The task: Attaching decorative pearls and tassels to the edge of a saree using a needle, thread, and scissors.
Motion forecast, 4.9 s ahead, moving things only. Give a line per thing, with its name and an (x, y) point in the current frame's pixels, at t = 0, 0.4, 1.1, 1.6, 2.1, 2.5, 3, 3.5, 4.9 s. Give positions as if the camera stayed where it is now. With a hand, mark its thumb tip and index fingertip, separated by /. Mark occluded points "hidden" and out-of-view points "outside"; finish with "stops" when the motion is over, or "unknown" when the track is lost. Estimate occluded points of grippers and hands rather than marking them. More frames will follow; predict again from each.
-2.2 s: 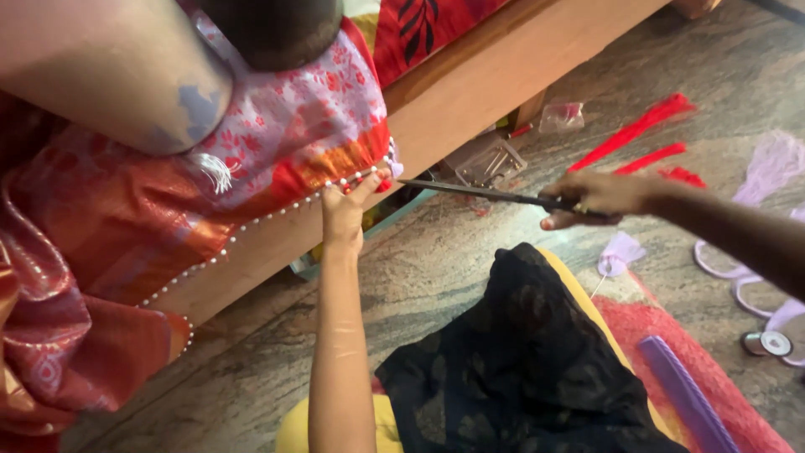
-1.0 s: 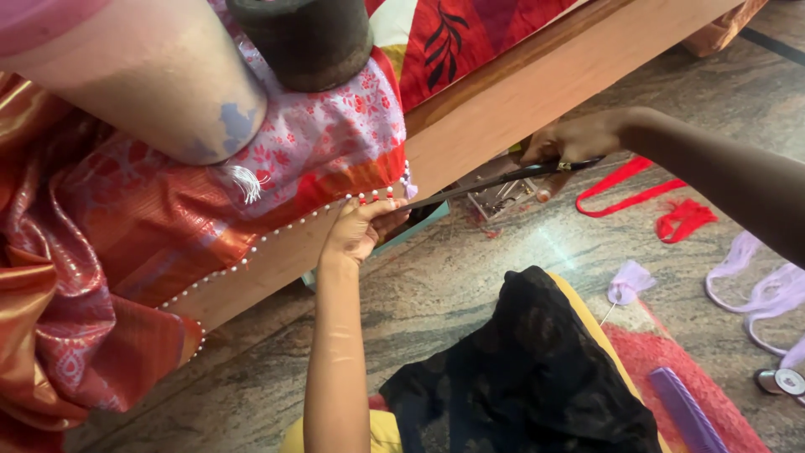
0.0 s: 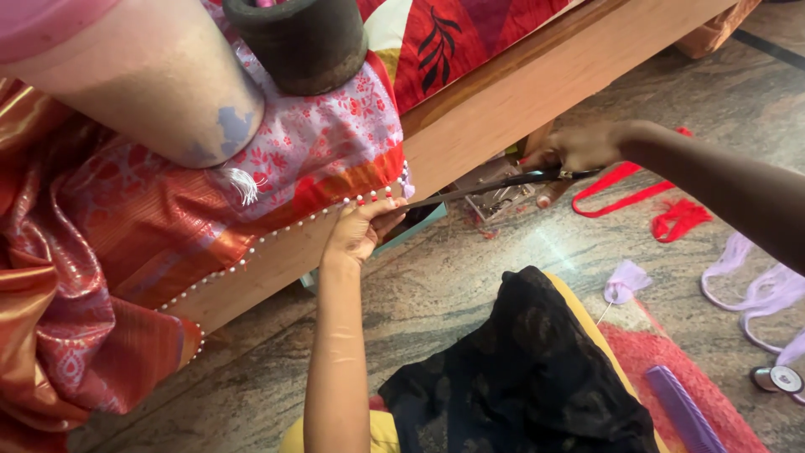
black-handled metal scissors: (503, 184) (502, 181) (498, 185) (501, 187) (503, 186) (501, 187) (500, 184) (499, 186) (540, 378)
red and lilac saree with pearl and tassel border: (192, 216) (192, 216) (190, 218) (189, 214) (193, 214) (191, 215) (193, 216) (190, 218) (175, 219)
left hand: (390, 203)/(387, 195) (391, 203)/(388, 193) (390, 202)/(388, 190) (390, 200)/(390, 192) (392, 202)/(392, 194) (391, 201)/(391, 191) (392, 202)/(392, 192) (393, 202)/(392, 189) (389, 204)/(403, 203)
right hand: (539, 209)/(531, 194) (538, 206)/(554, 187) (536, 208)/(528, 196) (541, 212)/(518, 193) (539, 209)/(529, 192) (542, 214)/(538, 194) (537, 209)/(542, 192) (538, 212)/(531, 193) (437, 218)/(435, 216)

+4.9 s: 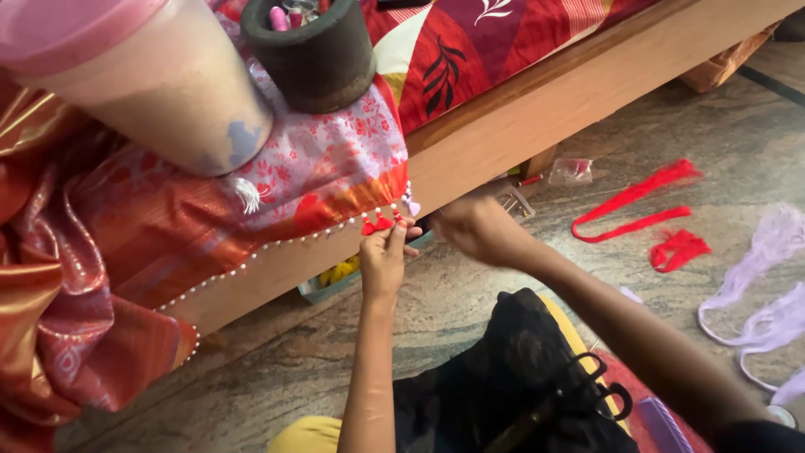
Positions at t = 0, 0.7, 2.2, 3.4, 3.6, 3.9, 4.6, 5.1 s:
black-handled metal scissors: (551, 405) (551, 405) (550, 394) (511, 242) (493, 220) (485, 217) (484, 215) (491, 217)
red and lilac saree with pearl and tassel border: (194, 224) (199, 222) (209, 198) (197, 208) stops
left hand: (400, 222)/(414, 222) (404, 217)/(409, 202) (405, 187)/(411, 191) (382, 180)/(391, 188) (381, 178)/(394, 187) (380, 180)/(396, 186) (380, 184)/(396, 187) (369, 175)/(382, 179)
right hand: (446, 239)/(444, 237) (409, 216)/(398, 221) (558, 373)/(563, 366) (525, 301)/(542, 295) (501, 286)/(513, 264) (492, 278)/(514, 268) (492, 273)/(511, 264) (502, 272)/(513, 263)

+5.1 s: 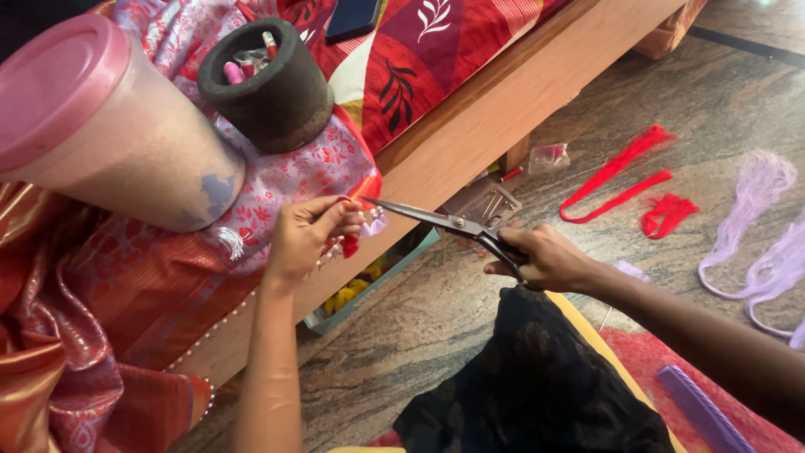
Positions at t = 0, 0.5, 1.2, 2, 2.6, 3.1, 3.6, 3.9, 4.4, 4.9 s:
black-handled metal scissors: (463, 226) (456, 231) (461, 233) (451, 226) (449, 222) (458, 219) (449, 223) (452, 220) (446, 222) (455, 222)
left hand: (343, 204)/(357, 204) (349, 212)/(361, 210) (346, 215)/(356, 216) (349, 222)/(360, 222) (346, 221)/(359, 219) (349, 223)/(361, 222) (346, 224)/(359, 224) stops
right hand: (489, 273)/(500, 261) (485, 284)/(490, 263) (486, 278)/(489, 260) (480, 270)/(489, 251) (480, 268)/(511, 245) (493, 260)/(522, 242) (481, 268)/(506, 248) (484, 259)/(512, 244) (481, 265)/(510, 242) (493, 264)/(522, 242)

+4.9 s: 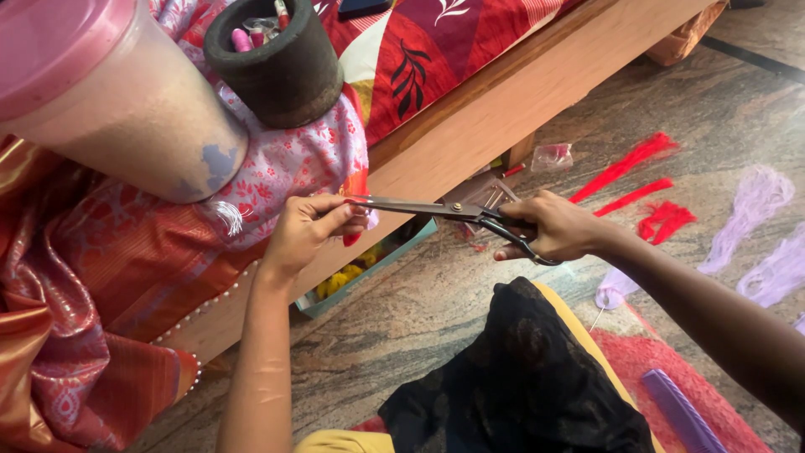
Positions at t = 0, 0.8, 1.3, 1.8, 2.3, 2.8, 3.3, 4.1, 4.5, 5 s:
black-handled metal scissors: (463, 213) (466, 208) (472, 208) (496, 221) (498, 213) (492, 195) (495, 189) (488, 184) (504, 187) (490, 187)
red and lilac saree with pearl and tassel border: (176, 247) (176, 245) (178, 244) (178, 247) (177, 239) (182, 232) (180, 231) (191, 232) stops
left hand: (350, 208)/(363, 206) (352, 207)/(365, 205) (363, 218)/(374, 213) (358, 208)/(359, 197) (372, 195)/(362, 184) (373, 201)/(371, 194) (376, 208)/(374, 198) (383, 212)/(382, 202) stops
right hand: (497, 258)/(529, 238) (499, 251)/(527, 233) (505, 246)/(532, 229) (529, 257)/(552, 242) (528, 247)/(551, 232) (526, 220)/(547, 206) (531, 206)/(541, 195) (532, 205)/(548, 185) (542, 207)/(536, 198) (528, 211)/(547, 189)

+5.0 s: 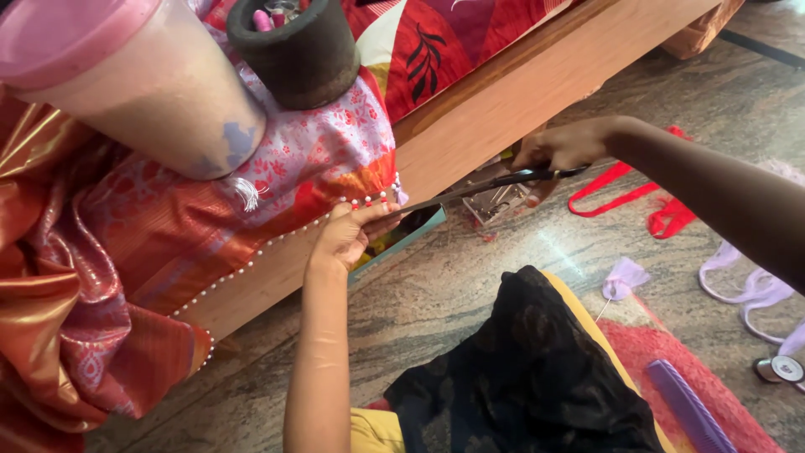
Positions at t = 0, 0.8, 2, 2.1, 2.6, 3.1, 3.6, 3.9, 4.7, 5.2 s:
black-handled metal scissors: (493, 182) (505, 185) (503, 185) (502, 185) (501, 195) (501, 184) (502, 188) (506, 186) (531, 324) (557, 370)
red and lilac saree with pearl and tassel border: (194, 225) (187, 227) (189, 225) (189, 225) (190, 226) (191, 225) (190, 224) (192, 224) (190, 238) (205, 245)
left hand: (385, 207)/(386, 201) (385, 205)/(386, 195) (388, 204)/(389, 197) (389, 203)/(389, 195) (391, 203)/(391, 195) (390, 202)/(390, 193) (392, 202)/(389, 193) (394, 202)/(391, 193) (395, 212)/(395, 207) (360, 206)/(364, 189)
right hand: (531, 207)/(551, 185) (540, 208)/(542, 195) (537, 209)/(540, 198) (533, 207)/(540, 198) (544, 213)/(547, 196) (534, 208)/(532, 196) (537, 210)/(536, 197) (540, 211)/(534, 196) (557, 338)/(548, 322) (575, 411)/(569, 415)

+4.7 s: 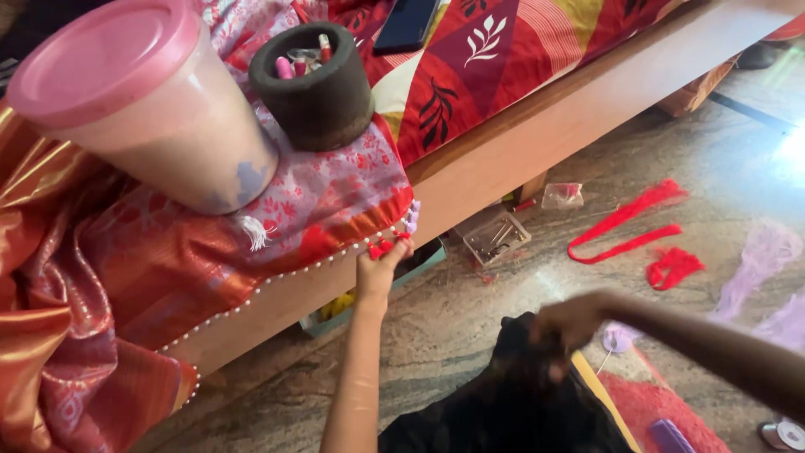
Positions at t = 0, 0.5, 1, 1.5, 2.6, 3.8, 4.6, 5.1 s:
black-handled metal scissors: (535, 365) (559, 414) outside outside (500, 272) (474, 256) stops
red and lilac saree with pearl and tassel border: (201, 260) (217, 269) (213, 267) (217, 262) (222, 268) (215, 267) stops
left hand: (403, 244)/(403, 239) (370, 238)/(374, 221) (398, 235)/(393, 223) (398, 234)/(396, 222) (396, 245)/(396, 239) (385, 266)/(391, 264) stops
right hand: (561, 382)/(552, 364) outside outside outside (519, 314)/(544, 306) (529, 273)/(521, 259) (527, 272)/(524, 262) (531, 277)/(527, 261)

